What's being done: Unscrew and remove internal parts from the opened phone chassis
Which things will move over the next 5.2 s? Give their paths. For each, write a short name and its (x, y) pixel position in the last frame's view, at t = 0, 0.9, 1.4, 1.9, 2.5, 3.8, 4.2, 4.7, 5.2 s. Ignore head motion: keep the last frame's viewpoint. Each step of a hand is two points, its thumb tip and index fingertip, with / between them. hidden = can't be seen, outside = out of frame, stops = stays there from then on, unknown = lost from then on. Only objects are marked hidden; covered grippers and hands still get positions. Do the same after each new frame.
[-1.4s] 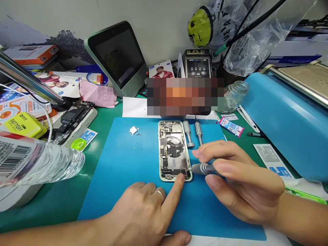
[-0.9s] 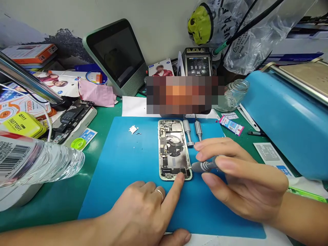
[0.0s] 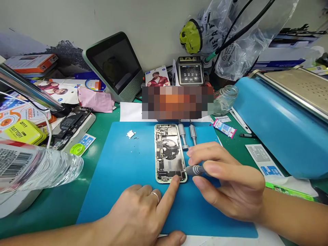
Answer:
right hand: (197, 175)/(202, 170) (201, 173)/(203, 172) (202, 176)/(202, 175) (198, 171)/(199, 175) (195, 172)/(200, 175) (197, 175)/(201, 173) (197, 175)/(201, 173) (194, 170)/(196, 164) (199, 173)/(200, 172)

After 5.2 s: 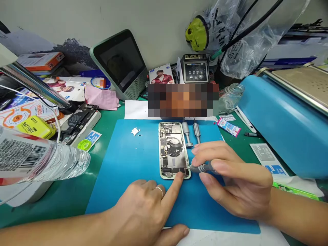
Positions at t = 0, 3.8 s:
gray precision screwdriver: (205, 167) (217, 145)
right hand: (204, 170)/(208, 168) (214, 140)/(200, 130)

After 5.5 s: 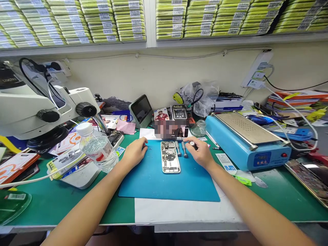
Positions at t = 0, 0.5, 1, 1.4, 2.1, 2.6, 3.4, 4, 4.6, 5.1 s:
left hand: (149, 147)/(147, 142) (154, 148)/(154, 143) (163, 156)/(164, 150) (163, 156)/(163, 151) (162, 156)/(162, 151) (163, 157)/(163, 152) (165, 156)/(166, 153) stops
right hand: (183, 144)/(182, 139) (181, 149)/(178, 143) (180, 152)/(176, 145) (179, 150)/(176, 143) unknown

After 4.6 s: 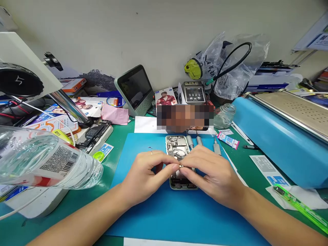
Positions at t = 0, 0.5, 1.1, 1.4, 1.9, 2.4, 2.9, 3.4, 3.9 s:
small silver metal plate: (180, 166) (176, 162) (173, 160) (170, 165) (170, 164) (170, 164) (170, 163) stops
left hand: (177, 165)/(180, 167) (173, 163)/(176, 165) (164, 159)/(168, 158) (160, 170)/(160, 173) (163, 172)/(159, 177) (162, 170)/(159, 177) (163, 170)/(158, 175) stops
right hand: (180, 168)/(177, 170) (179, 165)/(177, 163) (175, 159)/(172, 161) (172, 167)/(171, 172) (171, 166)/(170, 172) stops

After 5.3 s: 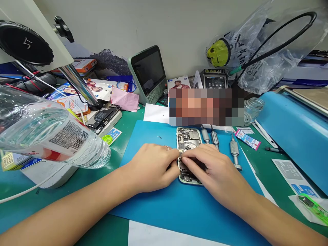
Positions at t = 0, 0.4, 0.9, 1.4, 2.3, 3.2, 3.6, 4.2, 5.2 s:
gray precision screwdriver: (206, 137) (206, 137) (206, 137) (206, 137) (208, 142) (253, 193) (250, 193) (242, 193) (230, 133)
left hand: (173, 161)/(170, 167) (173, 162)/(170, 167) (176, 178)/(183, 177) (199, 225)/(188, 221) (182, 188)/(174, 194) (199, 201)/(204, 182) (207, 217)/(189, 210) (191, 196)/(181, 207) (158, 135)/(158, 138)
right hand: (184, 158)/(180, 161) (187, 156)/(181, 157) (194, 150)/(188, 152) (211, 147)/(204, 148) (218, 158)/(211, 150) (280, 219)/(269, 209) unknown

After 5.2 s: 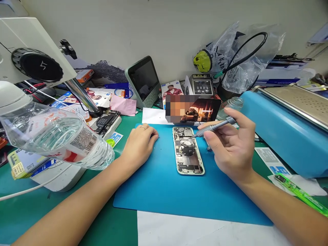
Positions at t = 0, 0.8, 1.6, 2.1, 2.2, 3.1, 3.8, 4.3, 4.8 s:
gray precision screwdriver: (214, 127) (204, 140) (205, 143) (204, 143) (204, 144) (218, 161) (205, 171) (208, 162) (202, 161)
small silver metal plate: (179, 150) (179, 150) (181, 153) (181, 153) (181, 154) (188, 166) (187, 163) (186, 160) (184, 160)
left hand: (156, 135)/(157, 138) (174, 150)/(180, 148) (179, 156)/(185, 153) (179, 156)/(185, 152) (179, 156)/(186, 153) (188, 167)/(190, 146) (190, 165)/(187, 141) (184, 163)/(186, 163) (180, 158)/(182, 161)
right hand: (207, 131)/(221, 111) (201, 143)/(212, 120) (201, 149)/(212, 126) (200, 150)/(211, 126) (199, 151)/(208, 127) (207, 160)/(206, 154) (189, 171)/(186, 171) (189, 162)/(189, 162) (188, 159)/(185, 160)

